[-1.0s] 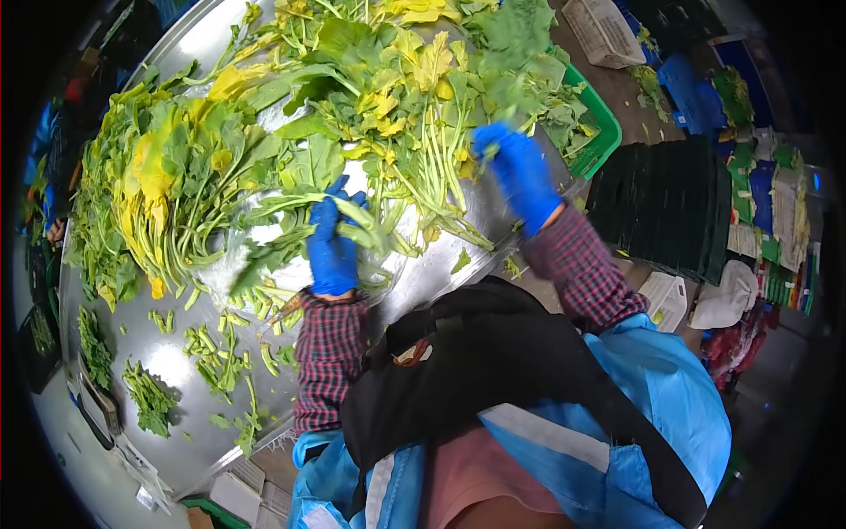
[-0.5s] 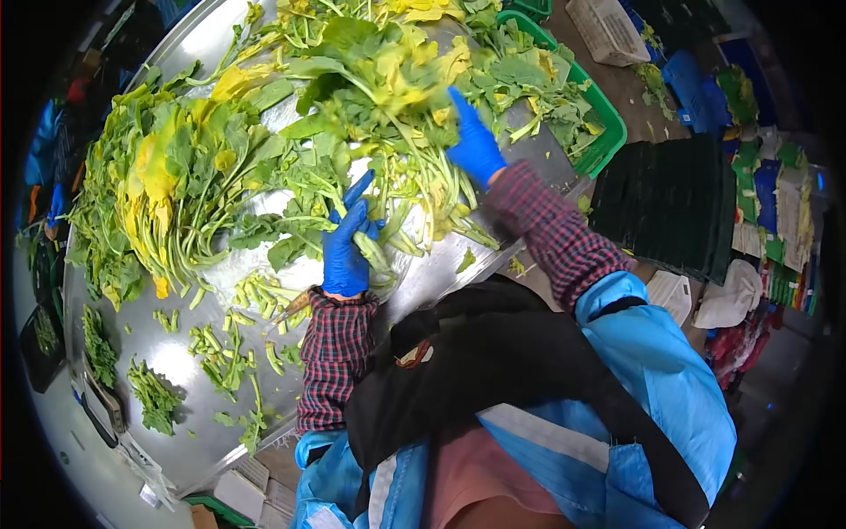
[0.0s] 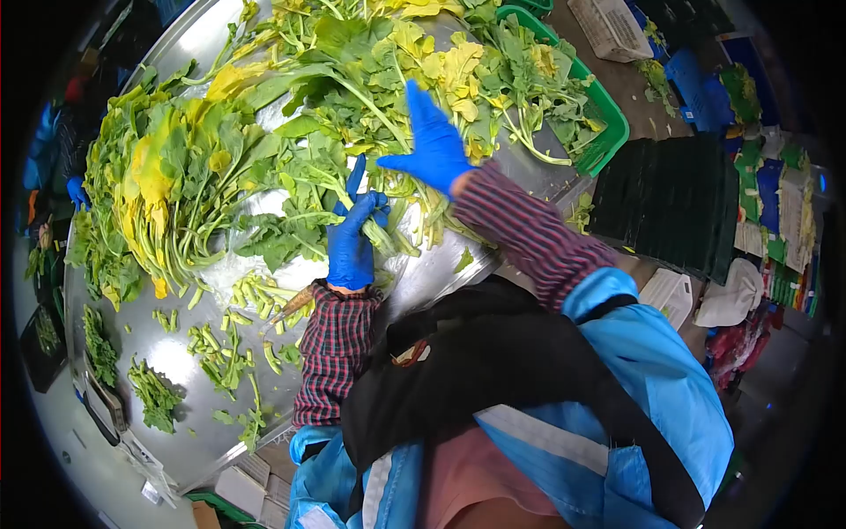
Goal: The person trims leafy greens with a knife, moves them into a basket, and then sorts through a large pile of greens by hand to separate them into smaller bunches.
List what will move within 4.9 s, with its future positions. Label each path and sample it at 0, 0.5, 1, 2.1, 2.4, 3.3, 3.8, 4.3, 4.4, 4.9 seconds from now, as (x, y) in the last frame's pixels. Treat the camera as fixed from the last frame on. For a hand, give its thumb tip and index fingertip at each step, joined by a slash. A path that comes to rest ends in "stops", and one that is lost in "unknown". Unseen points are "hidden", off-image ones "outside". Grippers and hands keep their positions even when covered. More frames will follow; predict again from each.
thick green stalks with a few leaves: (337, 212) (346, 189) (352, 185) (285, 309) (276, 310) (203, 366) (198, 351) (205, 342) (206, 332) (228, 317)
loose heap of green and yellow leaves: (397, 106) (460, 95) (440, 109) (476, 86) (537, 74) hidden hidden hidden hidden hidden
large bundle of long-stemmed yellowing greens: (182, 172) (182, 172) (182, 172) (182, 172) (182, 172) (179, 212) (185, 215) (291, 128) (329, 107) (318, 122)
left hand: (371, 201)/(363, 169) (402, 213)/(394, 184) (405, 207)/(409, 185) (332, 305)/(307, 287) (326, 302)/(306, 284) (222, 367)/(223, 348) (217, 348)/(216, 329) (225, 339)/(226, 316) (230, 334)/(232, 311) (256, 315)/(255, 289)
right hand: (396, 156)/(424, 84) (499, 108)/(491, 114) (527, 96)/(522, 70) (459, 136)/(448, 126) (535, 63)/(523, 47) (155, 198)/(106, 229) (185, 211)/(141, 206) (346, 72)/(291, 71) (446, 81)/(400, 80) (420, 123)/(395, 103)

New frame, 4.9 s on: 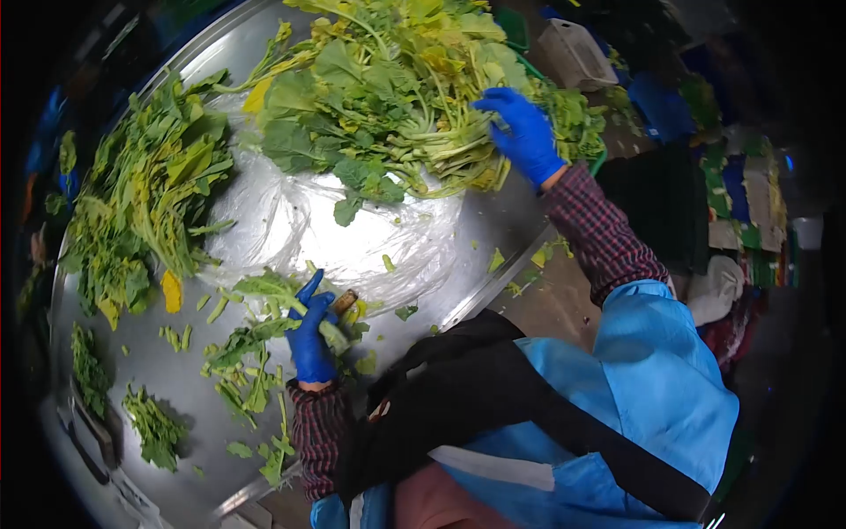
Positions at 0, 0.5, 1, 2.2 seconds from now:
thick green stalks with a few leaves: (288, 307) (333, 282) (365, 233) (254, 460)
large bundle of long-stemmed yellowing greens: (390, 126) (433, 86) (545, 85) hidden
knife with a wooden handle: (340, 305) (340, 305) (340, 305) (320, 323)
left hand: (326, 300)/(320, 277) (376, 278)/(375, 266) (412, 234)/(413, 220) (271, 468)/(269, 445)
right hand: (487, 129)/(473, 111) (391, 144)/(378, 133) (500, 114)/(476, 103) (313, 376)/(307, 363)

